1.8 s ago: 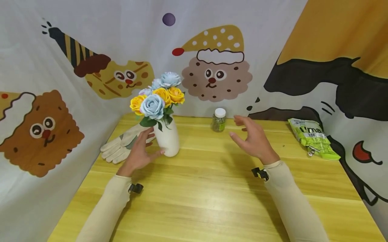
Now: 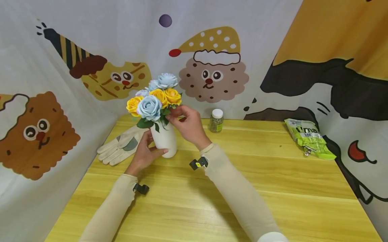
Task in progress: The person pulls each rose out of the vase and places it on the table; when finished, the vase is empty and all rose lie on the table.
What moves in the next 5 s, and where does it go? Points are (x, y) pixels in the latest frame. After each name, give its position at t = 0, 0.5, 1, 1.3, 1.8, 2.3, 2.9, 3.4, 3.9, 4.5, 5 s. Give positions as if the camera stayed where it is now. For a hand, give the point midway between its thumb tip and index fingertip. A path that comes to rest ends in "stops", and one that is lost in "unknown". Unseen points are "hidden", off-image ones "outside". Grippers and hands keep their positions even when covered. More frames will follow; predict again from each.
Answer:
yellow rose: (173, 97) (173, 97) (174, 91) (177, 86) (191, 79) (212, 77) (235, 75) (265, 81) (245, 92) (208, 110) (197, 122)
right hand: (169, 115) (170, 114) (171, 108) (173, 101) (181, 95) (194, 92) (212, 86) (237, 88) (230, 105) (203, 125) (194, 135)

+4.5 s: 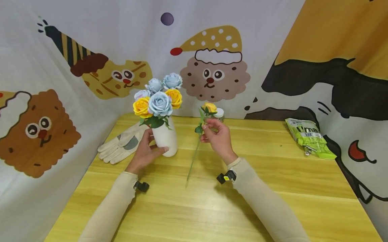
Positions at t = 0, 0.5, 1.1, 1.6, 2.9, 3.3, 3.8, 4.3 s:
yellow rose: (209, 110) (197, 121) (189, 132) (188, 135) (188, 135) (193, 136) stops
right hand: (204, 124) (194, 134) (186, 144) (186, 147) (191, 141) (190, 130) (179, 117) (171, 113)

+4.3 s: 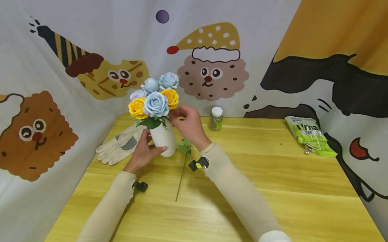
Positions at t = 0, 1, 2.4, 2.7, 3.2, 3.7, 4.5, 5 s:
yellow rose: (170, 98) (176, 91) (241, 73) (262, 82) (263, 93) (238, 101) (207, 123) (205, 133)
right hand: (168, 113) (172, 103) (217, 86) (236, 89) (243, 102) (227, 115) (207, 137) (205, 147)

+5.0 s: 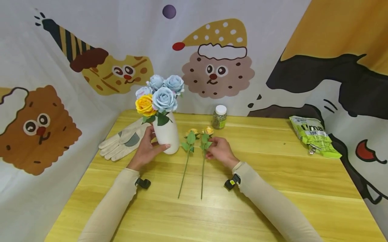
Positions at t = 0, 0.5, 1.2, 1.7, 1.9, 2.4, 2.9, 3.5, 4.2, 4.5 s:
light blue rose: (164, 99) (164, 99) (164, 99) (164, 99) (164, 99) (164, 99) (164, 99) (165, 100) (189, 88) (205, 81)
right hand: (208, 145) (210, 147) (214, 132) (203, 123) (199, 119) (184, 114) (168, 113) (165, 112) (177, 102) (186, 101)

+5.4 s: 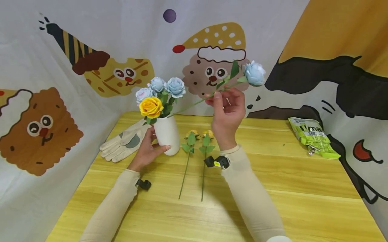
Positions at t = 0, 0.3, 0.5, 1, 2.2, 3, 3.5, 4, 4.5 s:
light blue rose: (254, 73) (261, 75) (257, 80) (240, 96) (221, 135) (223, 137) stops
right hand: (221, 91) (230, 95) (232, 100) (231, 118) (223, 151) (223, 152) (226, 148) (224, 140) (211, 128)

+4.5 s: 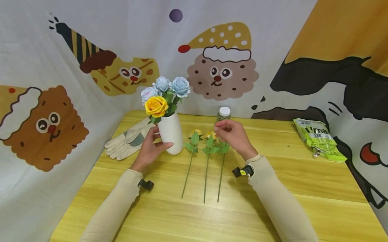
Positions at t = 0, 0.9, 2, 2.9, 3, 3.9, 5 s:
light blue rose: (180, 87) (180, 87) (185, 81) (210, 72) (212, 71) (270, 80) (255, 107)
right hand: (215, 128) (185, 103) (179, 97) (195, 85) (198, 84) (245, 87) (249, 122)

